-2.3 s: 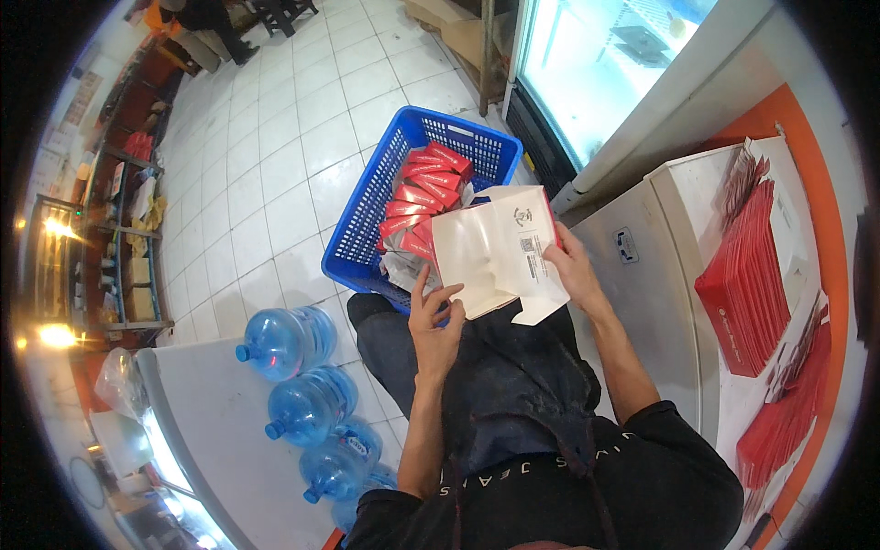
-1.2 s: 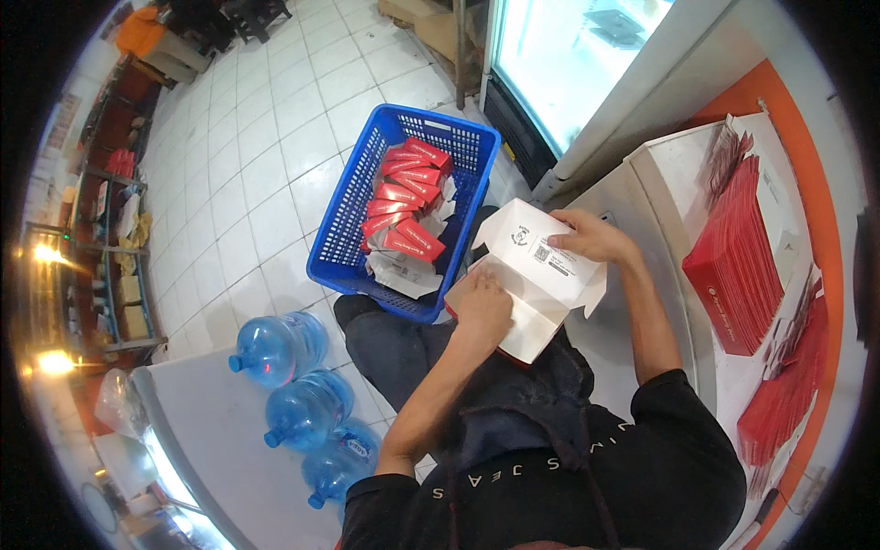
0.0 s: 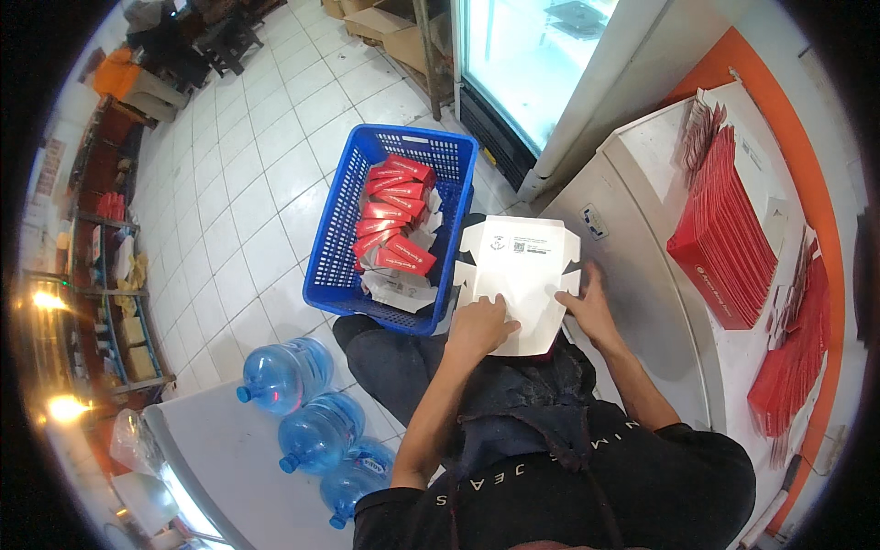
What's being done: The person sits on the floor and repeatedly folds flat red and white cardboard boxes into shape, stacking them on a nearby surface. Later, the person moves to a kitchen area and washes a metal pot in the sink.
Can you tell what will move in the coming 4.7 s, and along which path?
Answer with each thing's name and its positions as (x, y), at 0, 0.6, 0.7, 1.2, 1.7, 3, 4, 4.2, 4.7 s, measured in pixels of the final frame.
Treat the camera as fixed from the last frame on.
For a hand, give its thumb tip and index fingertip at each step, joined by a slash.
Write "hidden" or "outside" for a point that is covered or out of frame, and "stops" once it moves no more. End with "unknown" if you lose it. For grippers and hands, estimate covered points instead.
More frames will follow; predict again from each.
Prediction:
red and white cardboard box: (517, 282) (474, 284) (463, 285) (423, 237) (386, 141) (732, 155) hidden hidden hidden
red and white cardboard box: (401, 265) (401, 265) (401, 265) (401, 265) (401, 265) (401, 265) (397, 251) (367, 247) (492, 250)
left hand: (517, 324)/(495, 296) (399, 265)/(408, 257) (386, 267)/(403, 260) (399, 286)/(375, 263) (368, 234)/(325, 201) (665, 272)/(685, 206) (405, 249)/(401, 253) (359, 261)/(360, 256) (507, 321)/(506, 316)
right hand: (562, 288)/(576, 263) (541, 241)/(527, 246) (535, 233)/(519, 241) (518, 223)/(525, 193) (496, 254)/(479, 242) (721, 180)/(723, 155) (552, 279)/(548, 247) (531, 285)/(522, 254) (525, 304)/(516, 274)

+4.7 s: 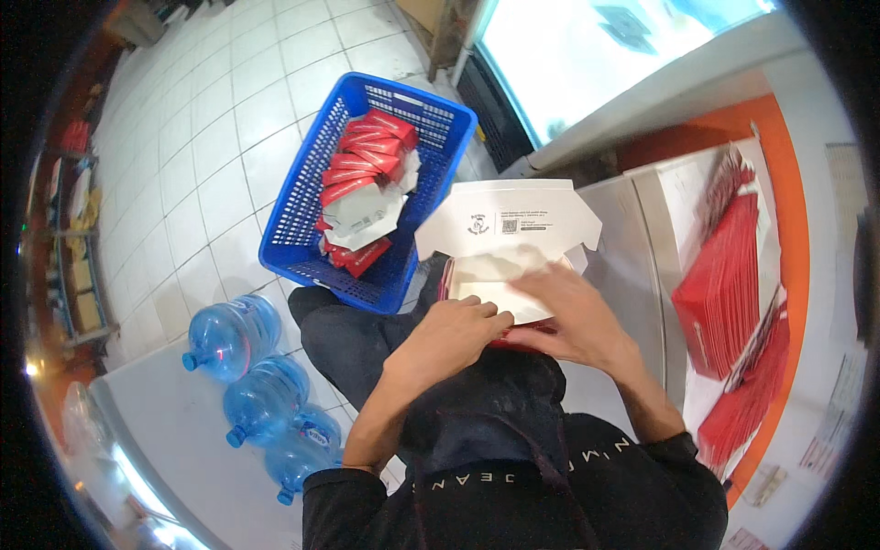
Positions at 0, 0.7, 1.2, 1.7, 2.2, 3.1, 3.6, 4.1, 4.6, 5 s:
red and white cardboard box: (506, 264) (531, 299) (516, 288) (538, 284) (491, 257) (489, 265) (524, 247) (855, 301) (812, 296) (814, 291)
left hand: (498, 334)/(495, 327) (479, 235)/(484, 197) (490, 312)/(467, 286) (451, 319)/(438, 261) (417, 316)/(418, 267) (435, 263)/(429, 243) (403, 231)/(420, 220) (686, 342)/(731, 280) (683, 340)/(732, 301) (737, 306)/(749, 256)
right hand: (523, 323)/(519, 290) (535, 372)/(522, 366) (525, 363)/(515, 355) (605, 255)/(619, 244) (548, 320)/(565, 252) (503, 355)/(486, 344) (534, 343)/(527, 333) (778, 267)/(784, 255) (757, 281)/(764, 254) (761, 280)/(767, 256)

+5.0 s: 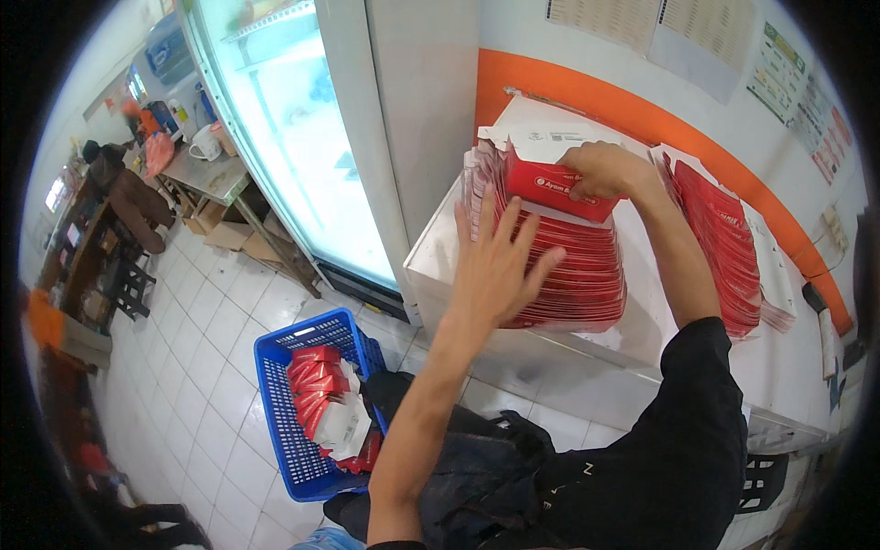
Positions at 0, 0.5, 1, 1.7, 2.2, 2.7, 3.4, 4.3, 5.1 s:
red and white cardboard box: (553, 170) (553, 167) (535, 154) (544, 170) (550, 173) (552, 184) (544, 179) (524, 175) hidden
left hand: (556, 257)/(528, 213) (537, 232)/(517, 193) (535, 234)/(519, 199) (554, 338)/(570, 259) (562, 335)/(567, 261) (561, 339)/(568, 266) (574, 235)/(552, 215) (569, 228)/(542, 227) (358, 505)/(342, 514)
right hand: (580, 197)/(568, 174) (546, 179)/(542, 183) (547, 184)/(546, 179) (536, 209)/(542, 221) (537, 181)/(544, 155) (533, 193)/(534, 169) (596, 178)/(595, 182) (573, 124)/(573, 107) (440, 412)/(418, 382)

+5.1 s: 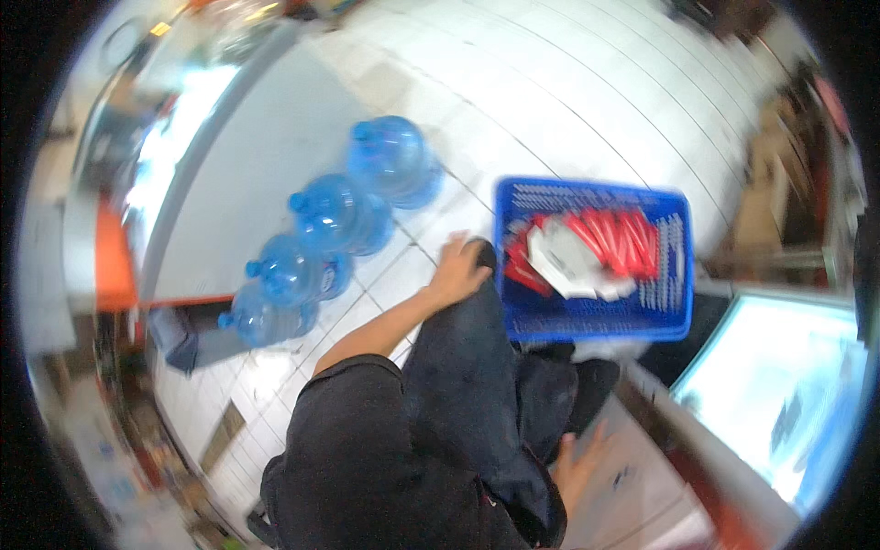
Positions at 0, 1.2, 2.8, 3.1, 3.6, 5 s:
red and white cardboard box: hidden (642, 259) (511, 460) (512, 473) (492, 447) (480, 483)
red and white cardboard box: hidden (614, 247) (463, 445) (473, 443) outside outside
left hand: (489, 270)/(480, 242) (469, 281)/(459, 256) (476, 441)/(489, 424) (484, 421)/(484, 420) (478, 425)/(470, 424) (442, 523)/(463, 515)
right hand: (570, 438)/(606, 424) (634, 270)/(637, 275) (517, 493)/(549, 504) (532, 525)/(549, 518) outside (513, 488)/(540, 478)

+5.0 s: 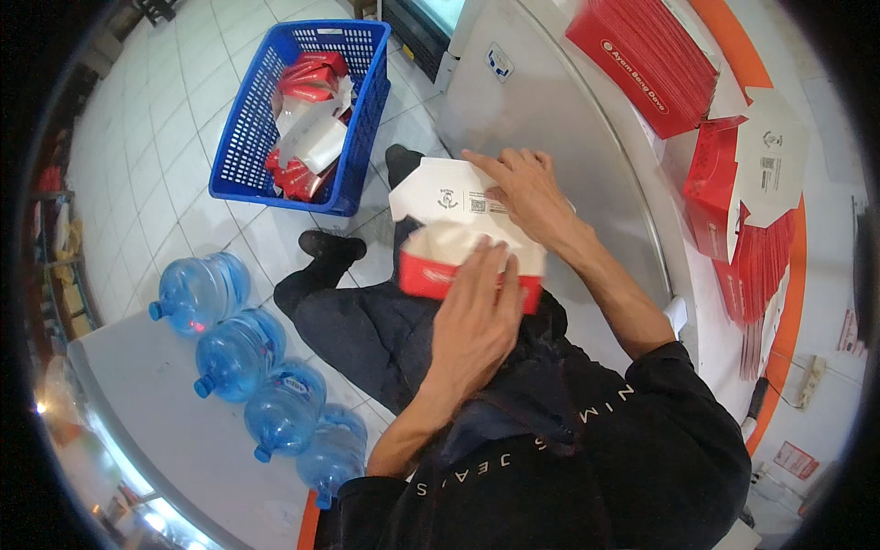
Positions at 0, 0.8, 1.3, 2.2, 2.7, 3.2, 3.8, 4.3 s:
red and white cardboard box: (467, 234) (474, 242) (501, 247) (468, 231) outside (669, 17) (706, 26) (706, 26)
red and white cardboard box: (740, 176) (740, 176) (740, 176) (740, 176) (740, 176) (740, 176) (740, 176) (698, 217)
left hand: (519, 290)/(499, 255) (417, 236)/(396, 211) (443, 274)/(443, 258) (405, 284)/(403, 286) outside (643, 109)/(659, 35) (715, 175)/(684, 83) (647, 206)/(652, 187)
right hand: (491, 194)/(471, 156) (496, 194)/(483, 158) (471, 241)/(465, 236) (480, 266)/(475, 226) (708, 30)/(698, 0) (678, 52)/(651, 33) (786, 76)/(784, 84) (704, 221)/(709, 192)

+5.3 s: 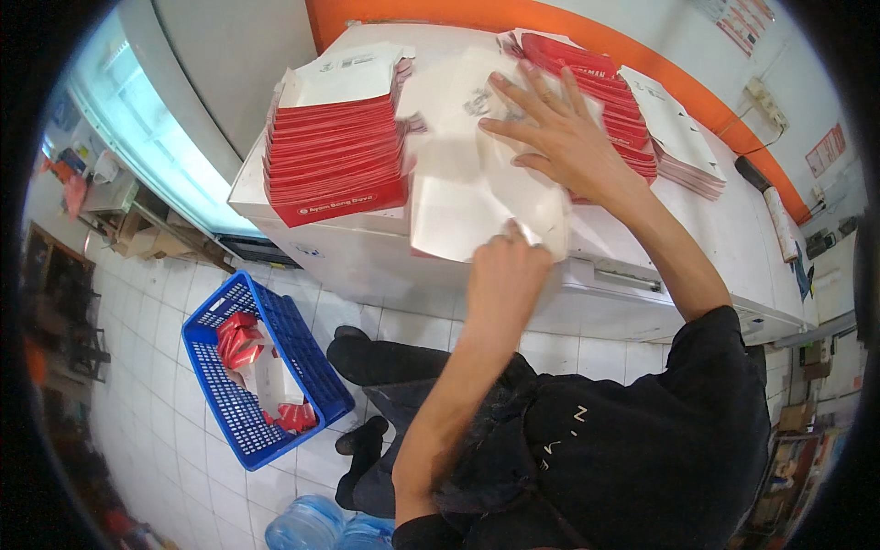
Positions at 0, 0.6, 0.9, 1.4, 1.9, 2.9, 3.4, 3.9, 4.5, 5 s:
red and white cardboard box: (488, 165) (473, 181) (546, 120) (360, 26) (348, 72) (375, 61) (375, 61) (375, 61) (375, 61) hidden
left hand: (526, 263)/(521, 261) (516, 266)/(519, 254) (503, 191)/(495, 144) (384, 213)/(349, 159) (387, 209)/(354, 157) (350, 248)/(292, 219) (263, 430)/(243, 411) (231, 428)/(229, 406) (362, 435)/(366, 412) (617, 461)/(616, 446)
right hand: (521, 161)/(489, 129) (525, 196)/(511, 165) (599, 161)/(584, 126) (388, 72)/(362, 63) (359, 88)/(347, 89) (325, 119)/(332, 82) (323, 100)/(346, 74) (473, 522)/(489, 514) outside outside

